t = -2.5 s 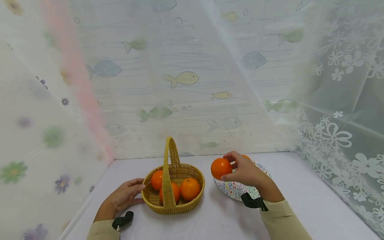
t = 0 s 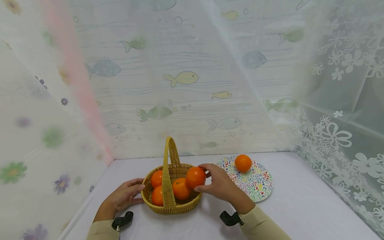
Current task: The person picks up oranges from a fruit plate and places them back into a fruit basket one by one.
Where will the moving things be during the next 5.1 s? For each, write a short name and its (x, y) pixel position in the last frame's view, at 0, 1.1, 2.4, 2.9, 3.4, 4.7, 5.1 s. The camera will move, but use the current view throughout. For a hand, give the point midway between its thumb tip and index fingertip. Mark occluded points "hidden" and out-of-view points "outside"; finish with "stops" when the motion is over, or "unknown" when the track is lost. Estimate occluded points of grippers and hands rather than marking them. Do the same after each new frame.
orange: (196, 178) (194, 175) (179, 178) stops
right hand: (195, 177) (195, 174) (200, 172) (207, 167) (219, 161) (240, 158) (240, 160)

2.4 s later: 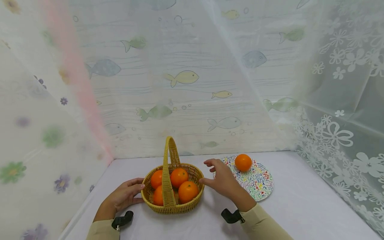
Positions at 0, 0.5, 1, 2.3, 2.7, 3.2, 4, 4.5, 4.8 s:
orange: (243, 163) (243, 163) (243, 163) (243, 162) (244, 162) (244, 160) (237, 152) (232, 149) (226, 150)
right hand: (200, 171) (207, 167) (220, 160) (240, 158) (240, 160) (241, 158) (235, 148) (229, 147) (222, 148)

